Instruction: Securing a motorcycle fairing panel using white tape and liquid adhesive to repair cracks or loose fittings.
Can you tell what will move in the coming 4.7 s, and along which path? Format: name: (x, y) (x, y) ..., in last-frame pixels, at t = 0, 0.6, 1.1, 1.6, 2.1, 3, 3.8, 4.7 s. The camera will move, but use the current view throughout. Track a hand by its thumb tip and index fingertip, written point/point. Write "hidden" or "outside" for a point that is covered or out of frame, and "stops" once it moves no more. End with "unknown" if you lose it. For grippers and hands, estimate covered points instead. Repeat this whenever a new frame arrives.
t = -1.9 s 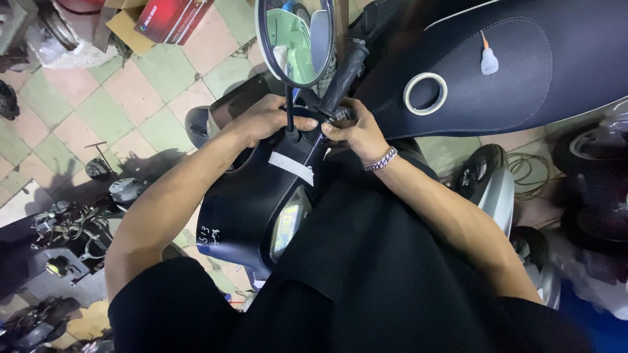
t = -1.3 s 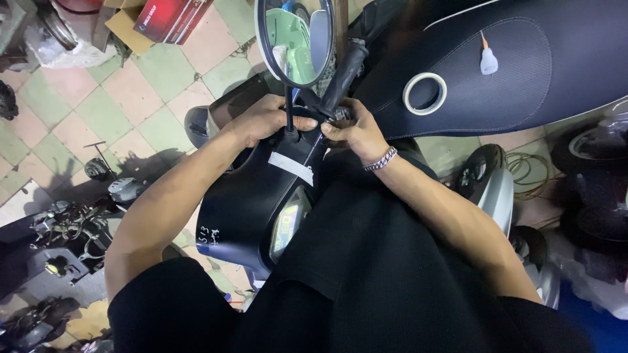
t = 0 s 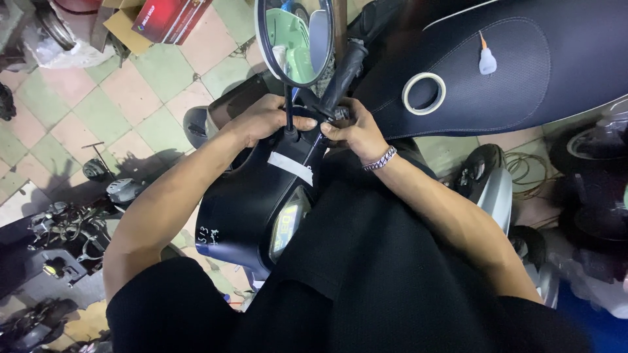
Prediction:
left hand: (324, 127)/(307, 127) (324, 125)/(306, 125) (326, 128)/(307, 128) (327, 126)/(306, 127) (324, 124)/(304, 124) (326, 127)/(304, 127) (329, 118)/(316, 111) (324, 121)/(313, 103)
right hand: (315, 131)/(331, 107) (317, 128)/(333, 104) (318, 128)/(334, 104) (318, 128)/(333, 103) (317, 128)/(333, 104) (316, 130)/(333, 101) (326, 129)/(338, 108) (330, 135)/(338, 114)

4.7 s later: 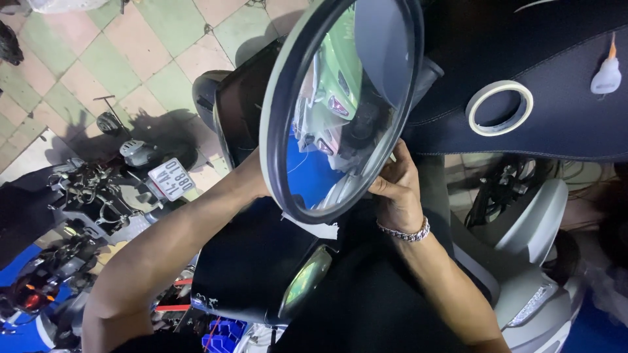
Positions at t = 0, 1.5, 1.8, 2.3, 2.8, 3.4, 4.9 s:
roll of white masking tape: (499, 108) (499, 108) (499, 108) (499, 108) (499, 108) (455, 211) (543, 334)
left hand: (361, 168)/(347, 126) (364, 181)/(352, 139) (359, 182)/(348, 149) (362, 181)/(349, 148) (261, 157)/(250, 165) (412, 315)/(418, 292) outside
right hand: (366, 177)/(379, 139) (357, 168)/(370, 137) (357, 170)/(368, 137) (359, 169)/(364, 142) (454, 148)/(484, 136) (449, 236)/(457, 217) (501, 324)/(499, 310)

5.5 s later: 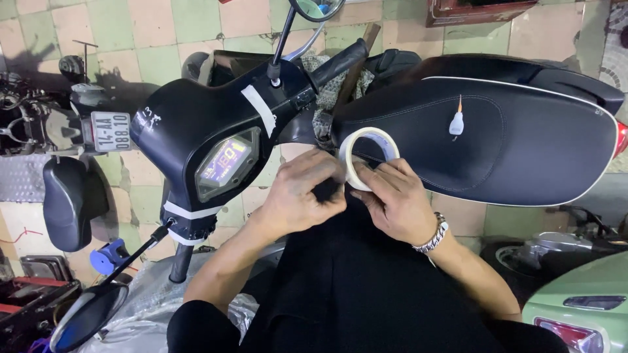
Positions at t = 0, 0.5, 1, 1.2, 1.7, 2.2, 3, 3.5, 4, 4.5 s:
roll of white masking tape: (369, 158) (349, 161) (360, 142) (389, 123) (335, 127) (310, 145) (316, 149) (314, 148) (311, 156) (316, 153)
long strip of white tape: hidden hidden (332, 158) (283, 172) (203, 150) stops
left hand: (353, 181)/(345, 183) (324, 142)/(324, 140) (305, 151)/(306, 154) (235, 183)/(242, 180) (199, 150)/(174, 150) (289, 174)/(274, 159) (295, 170)/(295, 171) (310, 187)/(289, 163) (266, 170)/(263, 170) (260, 177)/(256, 179)
right hand: (357, 186)/(354, 171) (355, 191)/(348, 176) (358, 155)/(356, 159) (400, 132)/(391, 134) (335, 147)/(330, 133) (313, 175)/(308, 152) (312, 178)/(312, 166) (317, 179)/(317, 160) (312, 183)/(316, 171) (321, 168)/(320, 166)

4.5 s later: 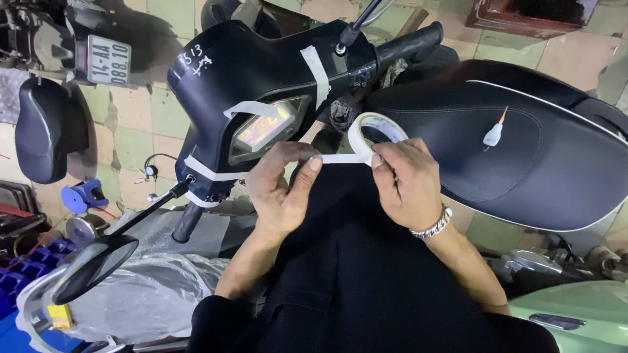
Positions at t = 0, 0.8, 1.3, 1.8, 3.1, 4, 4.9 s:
roll of white masking tape: (377, 138) (447, 132) stops
long strip of white tape: (251, 108) (251, 108) (251, 108) (247, 106) (250, 108) (293, 140) (384, 137)
short strip of white tape: (342, 158) (309, 163) (254, 123) (249, 112) hidden hidden hidden
left hand: (320, 154)/(315, 155) (295, 166)/(285, 166) (232, 122)/(228, 124) (229, 107)/(224, 109) (238, 108)/(225, 107) (279, 147)/(259, 135) (393, 122)/(387, 115)
right hand: (377, 156)/(371, 153) (413, 139)/(438, 127) (268, 122)/(275, 126) (265, 116)/(269, 122) (258, 111)/(255, 85) (302, 145)/(304, 140) (388, 136)/(394, 123)

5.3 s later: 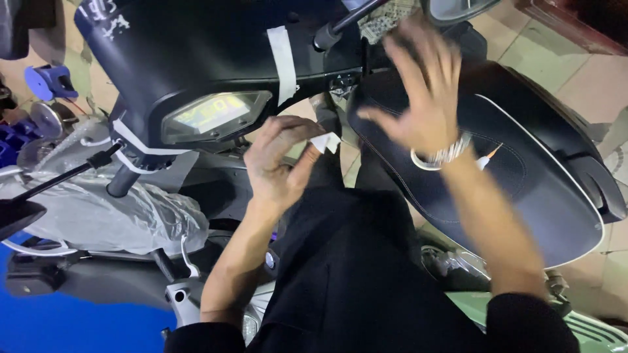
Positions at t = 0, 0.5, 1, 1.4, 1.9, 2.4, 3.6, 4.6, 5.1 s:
long strip of white tape: (326, 142) (314, 129) (326, 124) (336, 101) (355, 129) (395, 106) (388, 87) (380, 88) (381, 93)
left hand: (324, 138)/(321, 132) (311, 128)/(306, 124) (321, 120)/(315, 118) (326, 102)/(327, 100) (347, 131)/(341, 126) (324, 18)/outside (345, 94)/(344, 80) (354, 49)/(357, 22) (318, 127)/(358, 85)
right hand: (357, 115)/(385, 39) (352, 97)/(346, 31) (350, 90)/(352, 32) (353, 85)/(352, 43) (375, 111)/(385, 38) (370, 121)/(376, 115) (348, 84)/(372, 87) (349, 87)/(362, 89) (350, 85)/(366, 86)

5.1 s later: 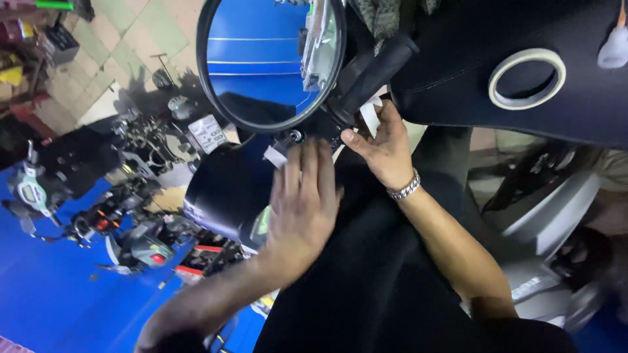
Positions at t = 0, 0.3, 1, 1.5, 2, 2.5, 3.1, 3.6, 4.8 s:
long strip of white tape: (371, 115) (374, 112) (382, 112) (337, 128) (333, 124) (334, 122) (337, 121) stops
left hand: (335, 188)/(328, 144) (338, 159)/(263, 111) (337, 157)/(304, 113) (337, 151)/(302, 110) (335, 151)/(305, 109) (337, 151)/(303, 104) (338, 153)/(302, 95) (343, 154)/(303, 93) (344, 158)/(301, 92)
right hand: (345, 129)/(363, 113) (343, 127)/(366, 101) (356, 135)/(376, 114) (337, 134)/(345, 150) (338, 129)/(360, 153) (335, 126)/(360, 97) (318, 112)/(342, 84) (344, 135)/(362, 110) (340, 128)/(346, 123)

